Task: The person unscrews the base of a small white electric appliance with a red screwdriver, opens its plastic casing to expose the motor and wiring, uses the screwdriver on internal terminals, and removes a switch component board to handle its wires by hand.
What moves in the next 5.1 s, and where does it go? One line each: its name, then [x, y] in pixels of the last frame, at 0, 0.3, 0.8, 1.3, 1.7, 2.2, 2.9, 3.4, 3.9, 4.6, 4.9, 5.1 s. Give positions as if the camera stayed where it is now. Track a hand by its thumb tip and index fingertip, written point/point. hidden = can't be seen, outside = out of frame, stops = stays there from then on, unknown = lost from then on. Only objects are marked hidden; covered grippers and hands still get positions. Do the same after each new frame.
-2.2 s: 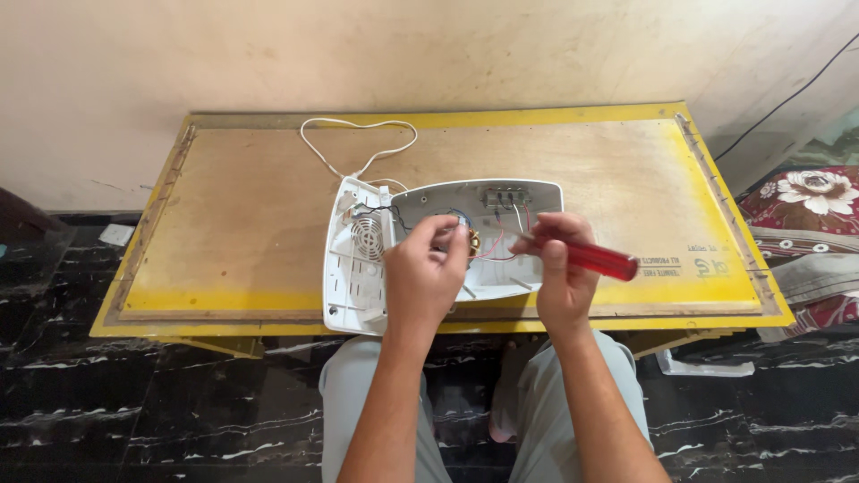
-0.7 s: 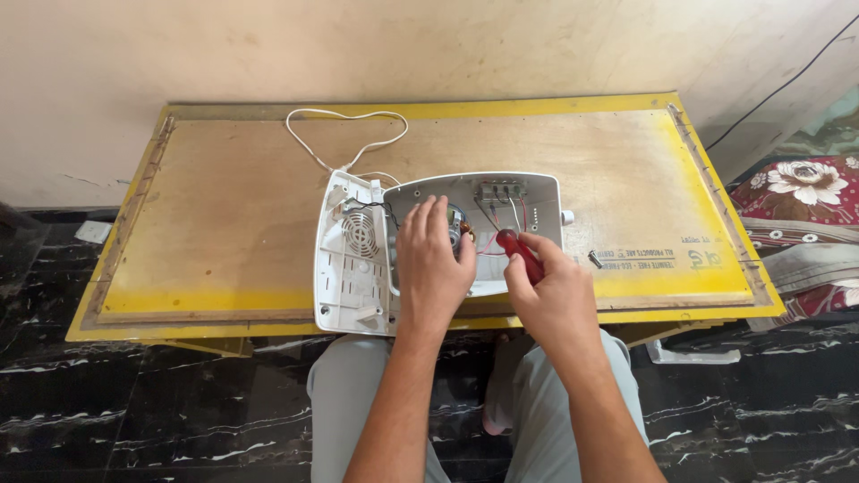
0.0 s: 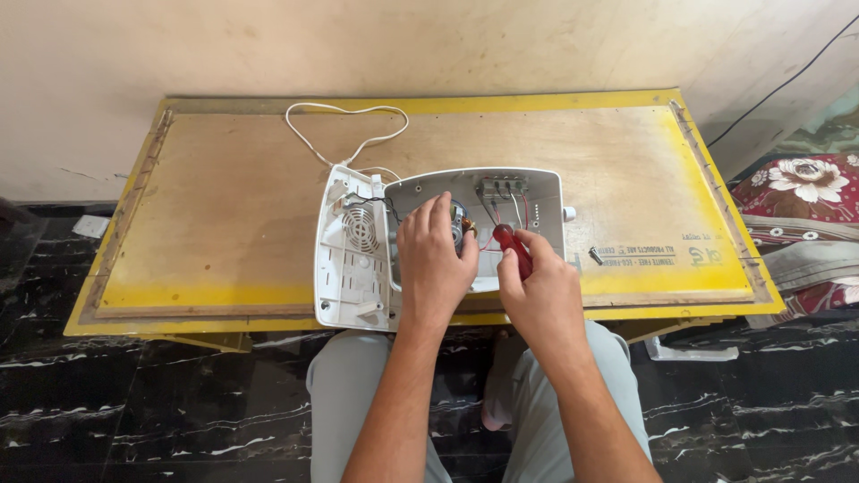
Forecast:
red-handled screwdriver: [506, 237] [503, 237] [502, 237] [500, 236] [494, 240] [487, 240] [492, 240] [493, 243] [495, 250] stops
left hand: [469, 233]/[445, 195] [469, 233]/[445, 195] [469, 233]/[446, 194] [470, 231]/[447, 192] [469, 235]/[450, 194] [469, 237]/[451, 195] [470, 239]/[452, 193] [469, 175]/[472, 140] [468, 193]/[488, 173] stops
right hand: [509, 250]/[517, 233] [506, 250]/[515, 233] [504, 250]/[514, 235] [505, 249]/[512, 234] [496, 259]/[506, 236] [496, 245]/[491, 236] [496, 247]/[499, 232] [507, 253]/[490, 251] [502, 256]/[496, 255] [503, 258]/[492, 245] [504, 258]/[489, 243] [502, 256]/[497, 237]

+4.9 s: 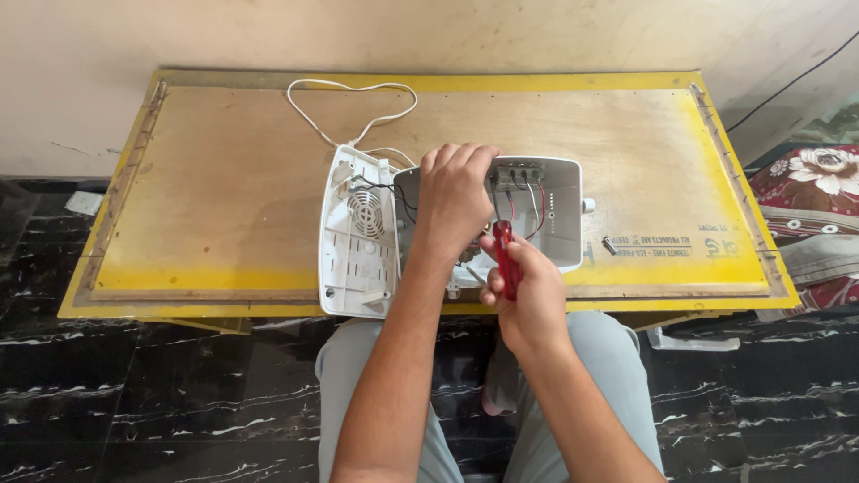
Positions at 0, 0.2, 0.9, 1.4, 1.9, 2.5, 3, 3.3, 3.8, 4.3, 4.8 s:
red-handled screwdriver: [503, 236] [507, 236] [504, 232] [507, 224] [508, 234] [508, 236] [566, 230] [585, 228] stops
right hand: [513, 246]/[498, 230] [512, 244]/[506, 223] [500, 241]/[511, 226] [501, 258]/[507, 226] [508, 242]/[518, 240] [500, 257]/[512, 226] [565, 248]/[581, 222] [584, 238]/[602, 221] [578, 237]/[592, 219] stops

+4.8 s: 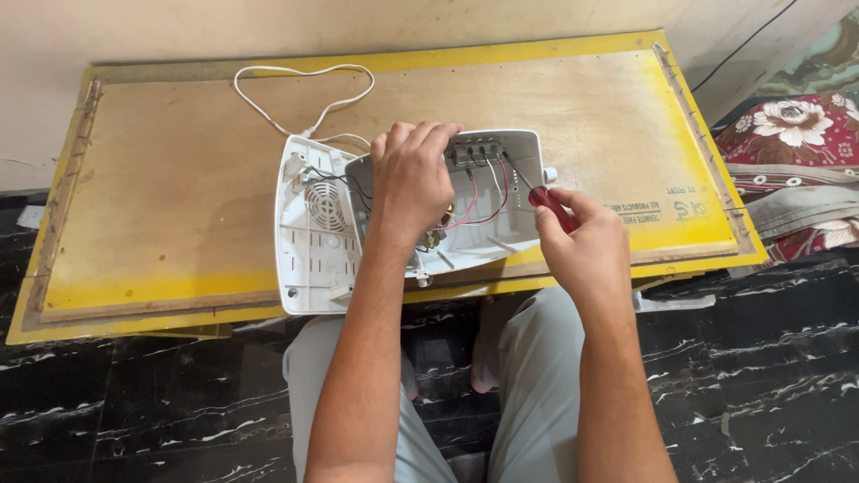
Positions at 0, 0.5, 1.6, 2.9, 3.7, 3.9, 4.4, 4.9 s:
left hand: [438, 156]/[458, 127] [461, 160]/[469, 133] [461, 173]/[471, 132] [461, 164]/[468, 132] stops
right hand: [542, 209]/[553, 191] [536, 217]/[545, 204] [540, 214]/[549, 213] [545, 212]/[552, 199] [540, 201]/[565, 183] [553, 202]/[555, 209] [546, 196]/[576, 181] [562, 186]/[558, 206]

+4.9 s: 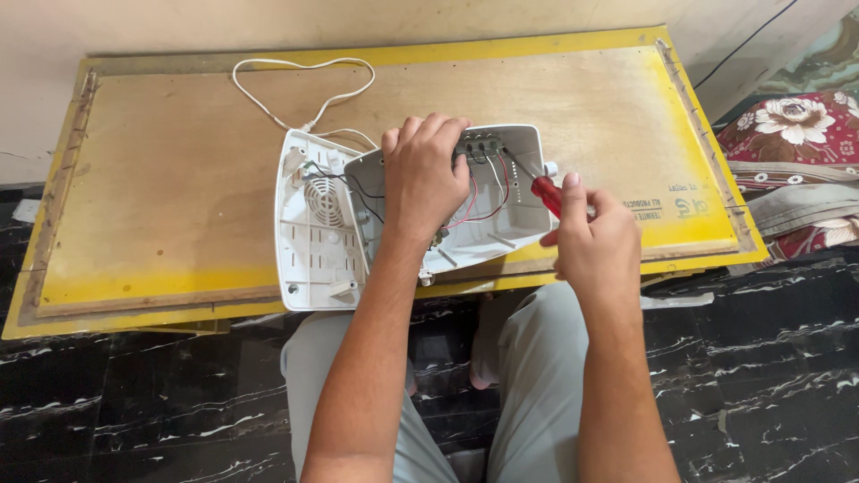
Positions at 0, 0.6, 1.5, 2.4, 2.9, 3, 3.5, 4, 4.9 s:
left hand: [459, 158]/[466, 124] [459, 158]/[465, 126] [457, 158]/[464, 125] [459, 158]/[465, 124] [412, 144]/[427, 131] [408, 141]/[426, 130] [412, 140]/[429, 131] [417, 144]/[432, 130] [444, 194]/[431, 129]
right hand: [566, 182]/[561, 201] [557, 178]/[575, 177] [551, 181]/[566, 172] [566, 179]/[553, 192] [553, 186]/[559, 183] [561, 187]/[563, 183] [560, 180]/[565, 187] [556, 201]/[563, 183] [556, 205]/[562, 183]

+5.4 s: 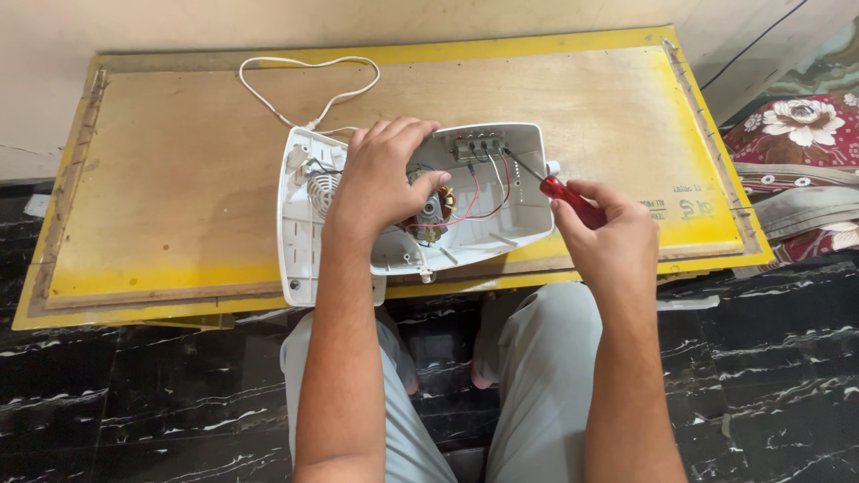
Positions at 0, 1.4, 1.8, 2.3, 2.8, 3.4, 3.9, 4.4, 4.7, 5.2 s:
red-handled screwdriver: [554, 189] [534, 185] [496, 195] [489, 193] [483, 196] [472, 202] stops
right hand: [559, 198]/[570, 183] [537, 196]/[547, 179] [496, 207]/[512, 189] [485, 209]/[502, 190] [480, 213]/[498, 193] [462, 220]/[480, 198] [456, 219]/[479, 195] [462, 228]/[469, 198] [454, 218]/[501, 190] [462, 229]/[463, 201]

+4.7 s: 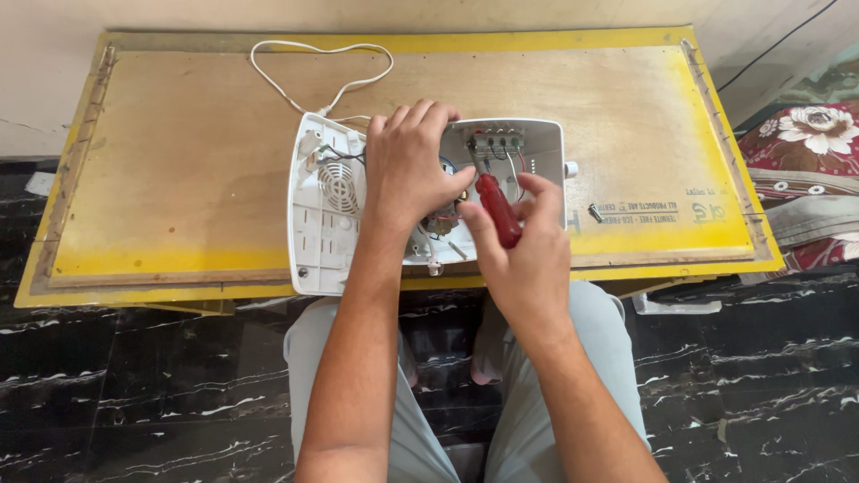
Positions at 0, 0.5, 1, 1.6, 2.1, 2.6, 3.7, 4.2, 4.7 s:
red-handled screwdriver: [489, 190] [490, 191] [486, 193] [487, 194] [487, 195] [488, 199] [618, 164] [570, 207] [565, 226]
left hand: [469, 169]/[455, 121] [469, 168]/[453, 119] [467, 168]/[453, 119] [468, 171]/[452, 119] [469, 174]/[451, 120] [469, 174]/[450, 121] [448, 132]/[448, 108] [417, 139]/[418, 119] [404, 158]/[414, 119]
right hand: [471, 211]/[519, 185] [479, 223]/[482, 194] [480, 224]/[487, 189] [485, 222]/[494, 188] [500, 209]/[496, 203] [490, 215]/[516, 189] [625, 177]/[629, 166] [559, 217]/[584, 209] [591, 177]/[602, 178]

